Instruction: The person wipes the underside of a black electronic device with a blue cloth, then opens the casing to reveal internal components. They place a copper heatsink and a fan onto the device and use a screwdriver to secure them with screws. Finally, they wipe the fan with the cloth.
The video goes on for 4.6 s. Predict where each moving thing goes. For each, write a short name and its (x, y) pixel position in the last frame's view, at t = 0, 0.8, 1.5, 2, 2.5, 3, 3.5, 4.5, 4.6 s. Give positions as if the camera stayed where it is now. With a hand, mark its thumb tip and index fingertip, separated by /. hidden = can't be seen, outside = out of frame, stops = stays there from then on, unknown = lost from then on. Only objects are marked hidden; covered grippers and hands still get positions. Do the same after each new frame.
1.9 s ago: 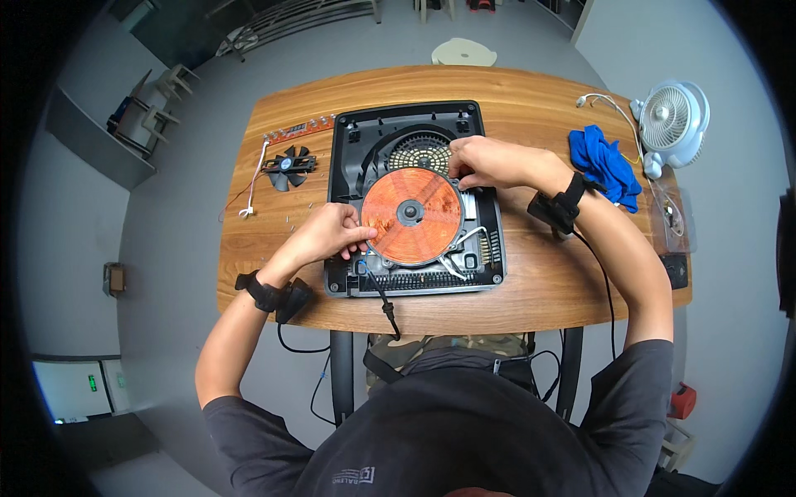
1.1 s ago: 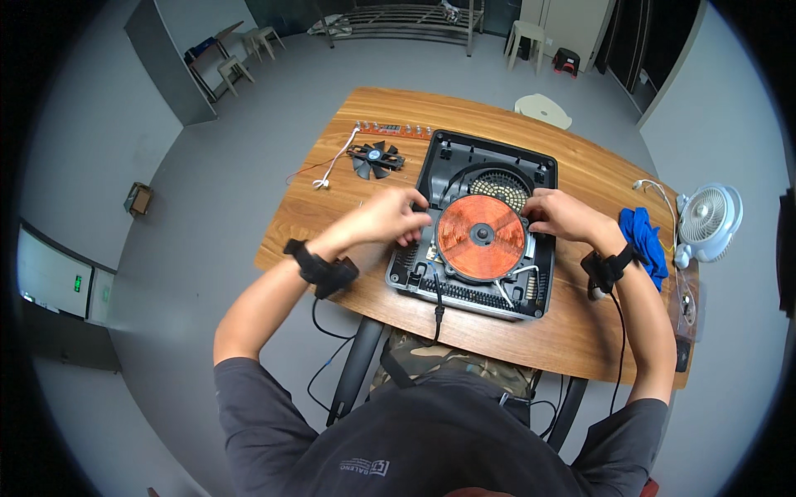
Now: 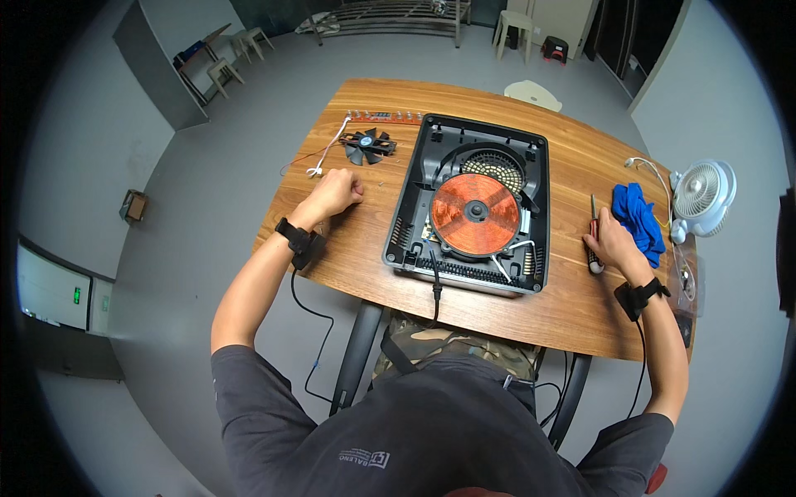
red and white handled screwdriver: (593, 236) (607, 185) (583, 190) (582, 202) (583, 207) (596, 208) (601, 204) (647, 140) (645, 139)
small metal screw: hidden (395, 171) (468, 183) (473, 188) (473, 192) (479, 197) (484, 200) (532, 188) (533, 189)
left hand: (359, 196)/(355, 194) (392, 170)/(390, 168) (462, 187)/(460, 181) (469, 191)/(469, 185) (470, 196)/(470, 190) (477, 201)/(484, 190) (481, 208)/(495, 191) (476, 252)/(503, 196) (476, 252)/(503, 196)
right hand: (587, 236)/(603, 221) (596, 199)/(602, 190) (552, 211)/(551, 191) (548, 221)/(545, 200) (547, 223)/(545, 202) (550, 221)/(550, 201) (552, 211)/(554, 197) (576, 171)/(583, 153) (575, 171)/(581, 153)

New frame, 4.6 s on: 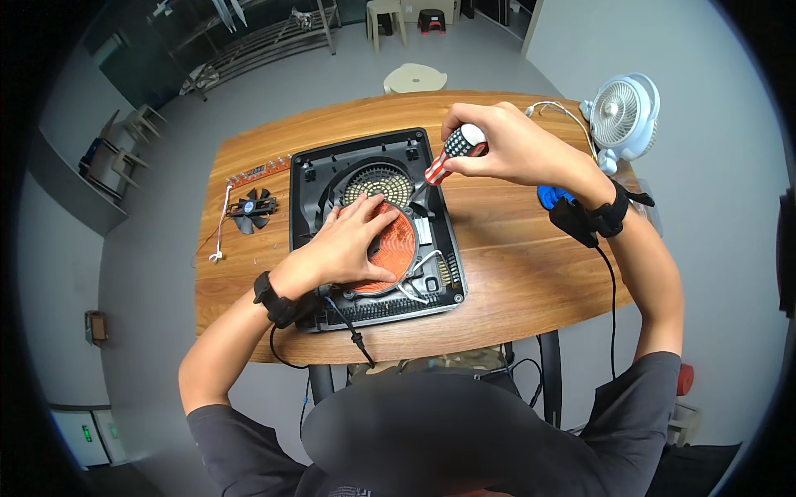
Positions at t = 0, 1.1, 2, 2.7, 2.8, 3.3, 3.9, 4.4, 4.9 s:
red and white handled screwdriver: (445, 165) (423, 173) (406, 175) (405, 173) (408, 174) (407, 175) (409, 177) (409, 185) (407, 184)
right hand: (449, 165)/(453, 140) (426, 178)/(428, 149) (380, 154)/(413, 138) (401, 158)/(402, 136) (406, 156)/(408, 132) (410, 166)/(400, 141) (406, 173)/(403, 145) (399, 171)/(399, 144) (397, 170)/(404, 147)

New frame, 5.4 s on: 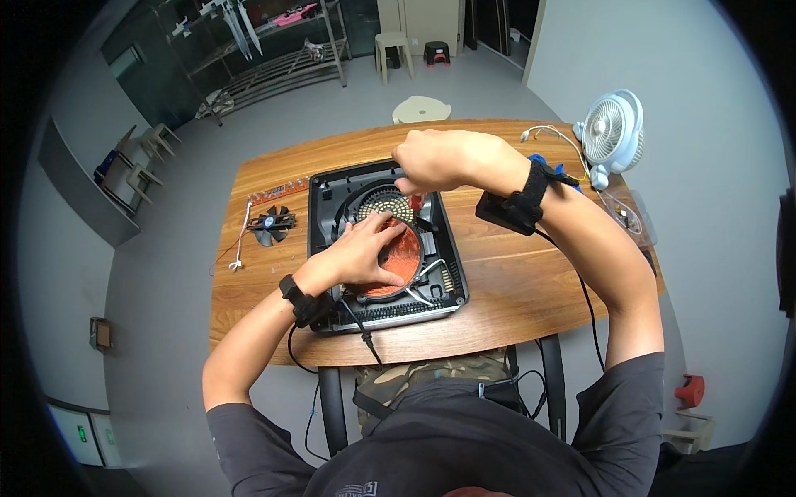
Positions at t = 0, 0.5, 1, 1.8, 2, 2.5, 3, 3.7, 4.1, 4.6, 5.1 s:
right hand: (403, 191)/(421, 174) (406, 190)/(407, 170) (395, 183)/(423, 171) (396, 190)/(418, 168) (418, 202)/(411, 174) (405, 190)/(417, 170) (399, 192)/(432, 176) (401, 197)/(428, 183) (415, 203)/(432, 185) stops

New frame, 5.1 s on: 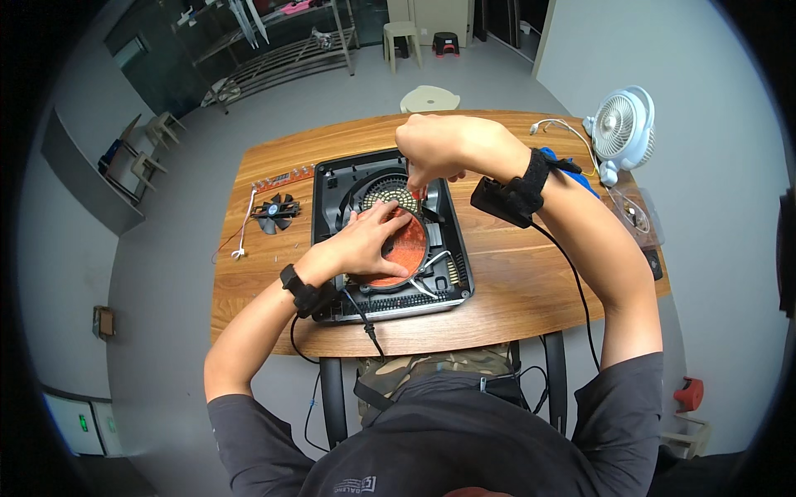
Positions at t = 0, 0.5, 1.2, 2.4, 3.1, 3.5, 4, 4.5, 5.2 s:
red and white handled screwdriver: (418, 190) (422, 188) (416, 187) (417, 190) (374, 188) (358, 210) (364, 215) (369, 216) (373, 220)
small metal screw: hidden hidden hidden hidden (325, 251) (341, 251) (344, 254) (349, 255) (356, 258)
left hand: (403, 278)/(408, 217) (373, 275)/(387, 218) (353, 250)/(360, 215) (272, 257)/(271, 256) (323, 254)/(320, 251) (340, 255)/(336, 250) (343, 256)/(342, 248) (346, 256)/(348, 246) (351, 260)/(353, 249)
right hand: (422, 188)/(437, 176) (427, 191)/(443, 176) (423, 187)/(442, 170) (422, 187)/(433, 173) (380, 198)/(381, 166) (369, 225)/(366, 194) (375, 229)/(370, 197) (380, 233)/(374, 199) (382, 231)/(377, 197)

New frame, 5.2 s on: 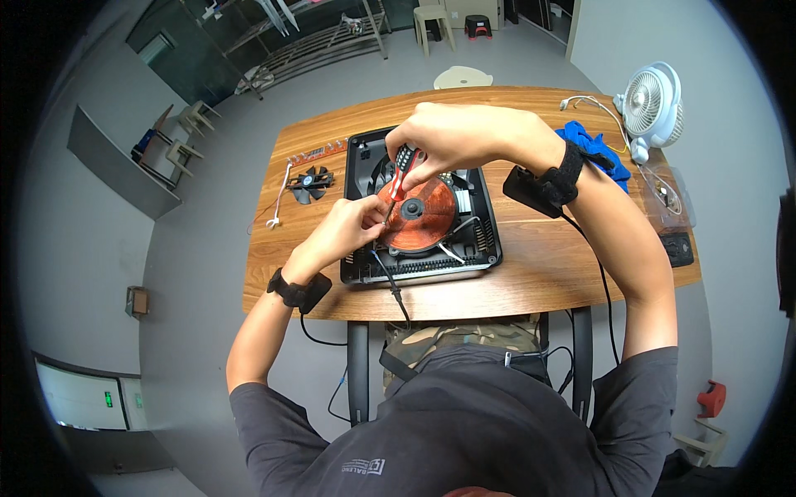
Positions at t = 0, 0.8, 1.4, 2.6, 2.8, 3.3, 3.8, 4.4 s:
red and white handled screwdriver: (399, 180) (400, 195) (389, 211) (367, 220) (366, 220) (370, 225) (372, 229) (377, 227)
small metal screw: (386, 224) (386, 243) (387, 249) (381, 252) (382, 252) (384, 252) hidden hidden
left hand: (381, 225)/(384, 215) (383, 238)/(387, 213) (383, 243)/(392, 210) (387, 240)/(386, 208) (386, 242)/(385, 212) (386, 238)/(386, 211) (381, 247)/(384, 221) (382, 246)/(384, 223)
right hand: (408, 190)/(404, 159) (410, 203)/(404, 176) (400, 219)/(386, 194) (370, 225)/(381, 201) (371, 225)/(381, 202) (372, 222)/(382, 200) (363, 229)/(367, 198) (362, 223)/(365, 203)

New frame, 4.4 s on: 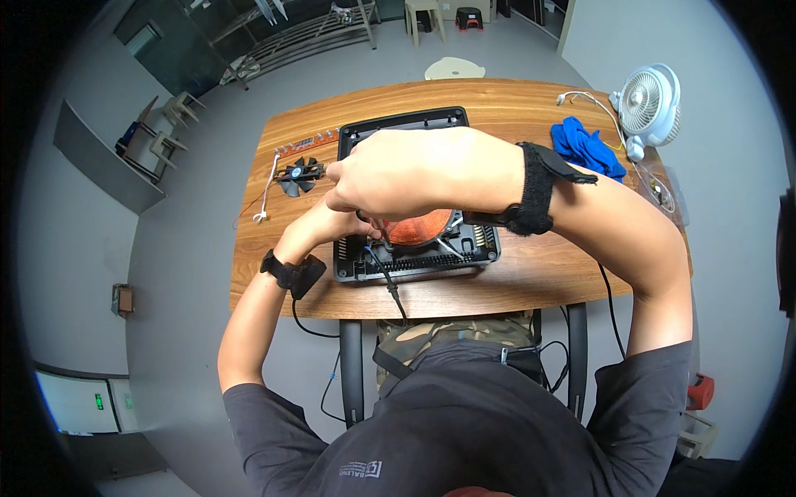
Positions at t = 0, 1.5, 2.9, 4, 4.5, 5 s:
red and white handled screwdriver: (376, 222) (388, 237) (383, 233) hidden hidden hidden
right hand: (361, 219)/(363, 197) (362, 212)/(381, 190) (372, 213)/(378, 197) (364, 222)/(383, 204) (362, 223)/(386, 207) (350, 233)/(360, 209)

